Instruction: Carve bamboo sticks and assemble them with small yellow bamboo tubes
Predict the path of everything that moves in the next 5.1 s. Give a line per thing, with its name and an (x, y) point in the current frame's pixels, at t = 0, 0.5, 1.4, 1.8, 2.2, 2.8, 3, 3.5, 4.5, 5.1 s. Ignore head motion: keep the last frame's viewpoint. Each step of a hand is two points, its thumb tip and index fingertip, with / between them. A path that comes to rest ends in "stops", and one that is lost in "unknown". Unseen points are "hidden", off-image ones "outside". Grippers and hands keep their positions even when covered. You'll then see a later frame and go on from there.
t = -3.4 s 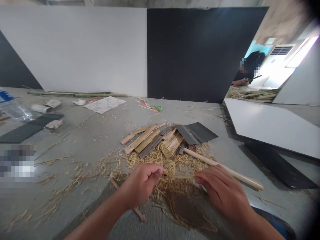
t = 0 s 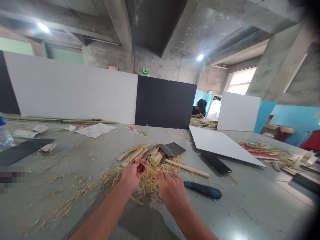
thin carved bamboo stick with yellow tube: (151, 171) (148, 167) (147, 166) (145, 166) (147, 167) (147, 168) (147, 169) (147, 167) (149, 166) (150, 166)
left hand: (140, 159)/(141, 159) (139, 156)/(140, 156) (137, 153)/(139, 152) (136, 153)/(137, 153) (138, 156)/(138, 156) (140, 154)/(140, 157) (138, 153)/(140, 152) (140, 153)/(142, 154) (140, 153)/(140, 158) (143, 154)/(143, 158)
right hand: (158, 178)/(157, 182) (157, 175)/(155, 185) (156, 172)/(155, 179) (154, 174)/(153, 182) (154, 176)/(152, 183) (153, 176)/(151, 185) (153, 176)/(152, 185) (156, 174)/(153, 185) (158, 173)/(156, 179) (156, 173)/(155, 177)

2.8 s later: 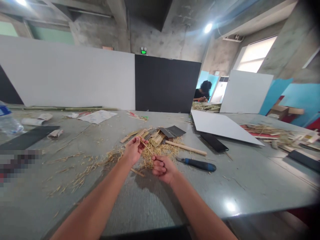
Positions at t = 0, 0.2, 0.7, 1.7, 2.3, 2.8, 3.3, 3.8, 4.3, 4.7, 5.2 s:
thin carved bamboo stick with yellow tube: (147, 148) (148, 149) (148, 147) (149, 146) (150, 147) (144, 144) (97, 204) (95, 224) outside outside outside
knife with black and blue handle: (197, 163) (197, 163) (197, 163) (197, 163) (197, 163) (197, 163) (196, 162) (158, 162) (163, 148) (80, 203) (104, 155)
thin carved bamboo stick: (137, 171) (137, 171) (137, 171) (137, 171) (137, 171) (137, 171) (137, 171) (130, 166) (133, 161) stops
pile of bamboo shavings: (150, 155) (150, 155) (150, 155) (150, 155) (150, 155) (150, 155) (150, 155) (150, 153) (139, 151) (152, 147) (152, 147)
left hand: (140, 136)/(141, 139) (139, 136)/(141, 135) (140, 135)/(143, 136) (140, 135)/(141, 139) (143, 136)/(143, 139) (134, 132)/(135, 135) (77, 182)/(81, 184) (79, 195)/(82, 196) (64, 207)/(70, 208) outside outside
right hand: (153, 154)/(151, 162) (153, 154)/(152, 162) (156, 153)/(154, 162) (157, 152)/(156, 157) (155, 152)/(155, 155) (163, 153)/(162, 152) (200, 164)/(197, 161) (163, 163)/(161, 160) (167, 149)/(165, 147) (90, 203)/(95, 197) (107, 160)/(109, 157)

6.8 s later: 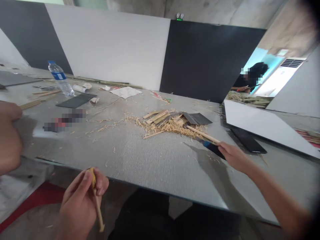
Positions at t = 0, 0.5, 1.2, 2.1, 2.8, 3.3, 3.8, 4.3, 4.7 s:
thin carved bamboo stick with yellow tube: (97, 202) (141, 182) (152, 155) (184, 138) (179, 136) (181, 130) (180, 132) (180, 131) (178, 133)
knife with black and blue handle: (213, 148) (232, 158) stops
thin carved bamboo stick: (154, 134) (153, 135) hidden (207, 129) stops
pile of bamboo shavings: (171, 127) (175, 128) (164, 126) (175, 125) stops
left hand: (95, 173)/(97, 179) (139, 154)/(140, 159) (151, 144)/(153, 154) (177, 124)/(175, 129) (168, 136)/(170, 138) (167, 133)/(165, 135) (167, 135)/(164, 138) (167, 132)/(164, 136) (167, 134)/(161, 136)
right hand: (218, 148)/(214, 148) (165, 135)/(161, 135) (168, 124)/(162, 119) (193, 129)/(191, 126) (185, 134)/(191, 143) (192, 128)/(191, 129) (190, 129)/(189, 130) (190, 128)/(191, 134) (188, 133)/(186, 133)

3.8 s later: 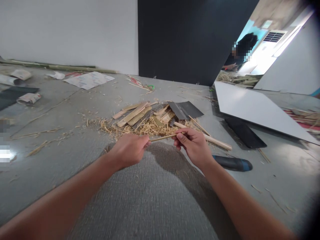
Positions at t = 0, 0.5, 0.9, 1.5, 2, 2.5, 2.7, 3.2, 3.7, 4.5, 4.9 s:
left hand: (146, 144)/(142, 148) (145, 141)/(140, 146) (145, 143)/(136, 149) (145, 139)/(141, 143) (140, 141)/(137, 147) (141, 139)/(134, 147) (141, 142)/(137, 148) stops
right hand: (177, 134)/(175, 134) (177, 132)/(178, 141) (174, 140)/(171, 139) (174, 138)/(178, 151) (175, 138)/(177, 147) (173, 139)/(173, 141) (174, 138)/(178, 148) (175, 136)/(176, 146) (175, 137)/(177, 141) (174, 139)/(174, 143) (175, 137)/(177, 146)

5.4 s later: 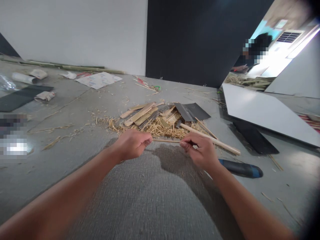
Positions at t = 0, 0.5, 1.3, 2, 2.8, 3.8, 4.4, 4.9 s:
right hand: (181, 142)/(182, 147) (181, 141)/(178, 141) (181, 142)/(183, 149) (181, 142)/(181, 146) (181, 142)/(181, 145) (182, 140)/(181, 142) (180, 142)/(180, 143) (185, 135)/(188, 148)

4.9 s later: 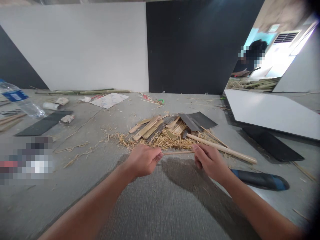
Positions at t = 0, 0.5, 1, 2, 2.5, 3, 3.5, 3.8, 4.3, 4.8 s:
thin carved bamboo stick with yellow tube: (178, 153) (177, 152) (178, 154) (173, 153) (173, 157) (170, 156) (170, 158) (168, 157) (169, 160) (168, 157)
left hand: (161, 155)/(153, 162) (162, 154)/(153, 162) (164, 159)/(157, 164) (160, 155)/(154, 157) (155, 156)/(153, 160) (152, 156)/(150, 159) (153, 156)/(151, 160) (151, 155)/(151, 158) (155, 158)/(153, 161) (151, 156)/(149, 160)
right hand: (192, 146)/(198, 160) (197, 148)/(196, 152) (192, 145)/(198, 158) (186, 149)/(190, 161) (186, 153)/(193, 165) (184, 158)/(187, 165) (181, 155)/(190, 168) (179, 158)/(185, 171) (180, 159)/(189, 175) (184, 162)/(186, 167)

